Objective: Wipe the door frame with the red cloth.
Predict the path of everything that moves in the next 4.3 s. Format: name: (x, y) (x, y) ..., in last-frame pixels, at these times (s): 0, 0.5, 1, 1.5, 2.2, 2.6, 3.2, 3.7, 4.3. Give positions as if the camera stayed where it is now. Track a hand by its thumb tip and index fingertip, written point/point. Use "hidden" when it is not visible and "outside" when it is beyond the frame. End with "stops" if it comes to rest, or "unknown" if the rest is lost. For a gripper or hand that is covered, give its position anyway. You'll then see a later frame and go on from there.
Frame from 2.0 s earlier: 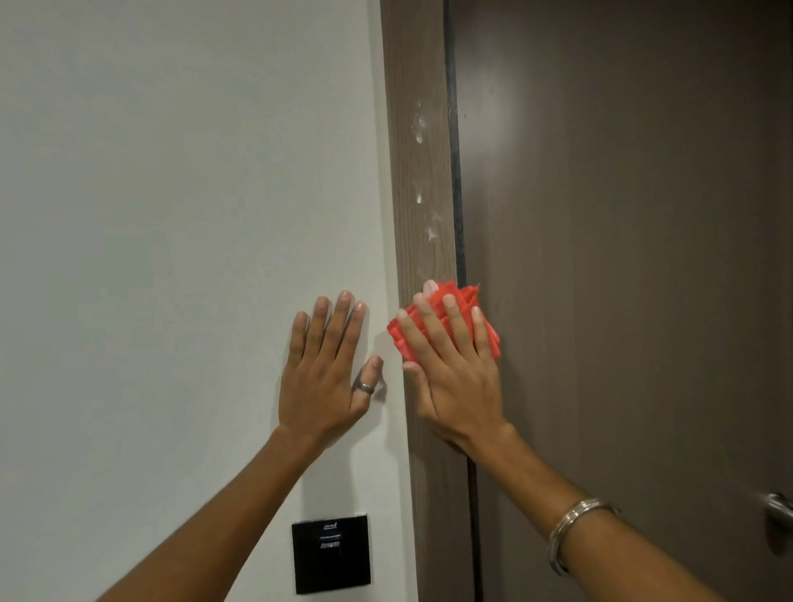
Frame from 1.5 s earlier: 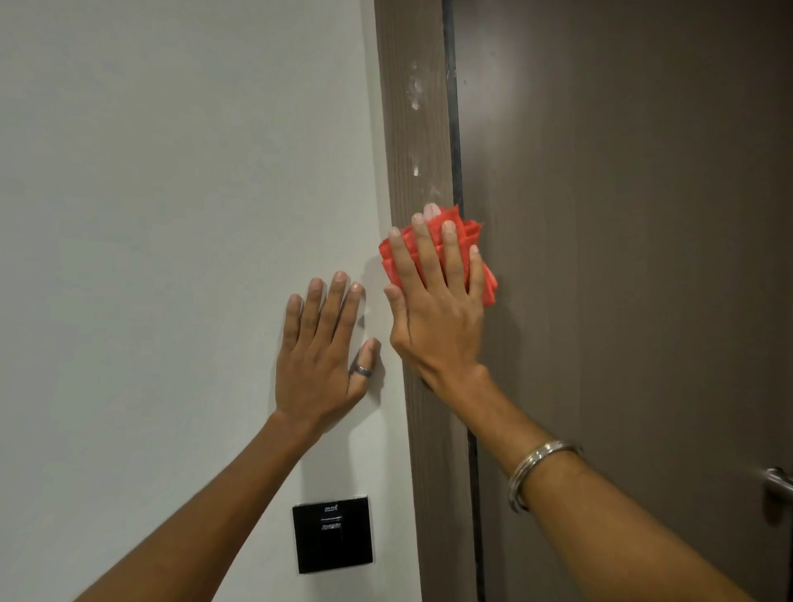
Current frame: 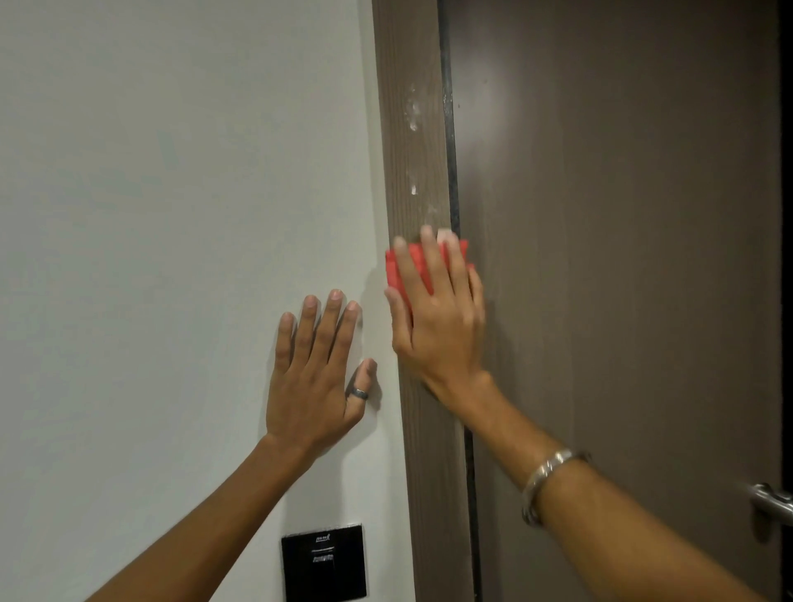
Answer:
folded red cloth: (426, 276) (433, 352) (443, 470) (428, 234) (416, 46) (420, 73) (415, 8) outside (421, 72)
left hand: (362, 358)/(341, 301) (365, 358)/(343, 301) (361, 357)/(339, 301) (363, 325)/(339, 267) (348, 143)/(320, 75) (349, 144)/(320, 79) (351, 145)/(326, 77) (350, 145)/(323, 78) (347, 166)/(320, 102)
right hand: (391, 278)/(407, 231) (396, 367)/(419, 318) (401, 473)/(417, 420) (384, 245)/(399, 190) (369, 43)/outside (370, 80)/(397, 18) outside outside (368, 74)/(401, 15)

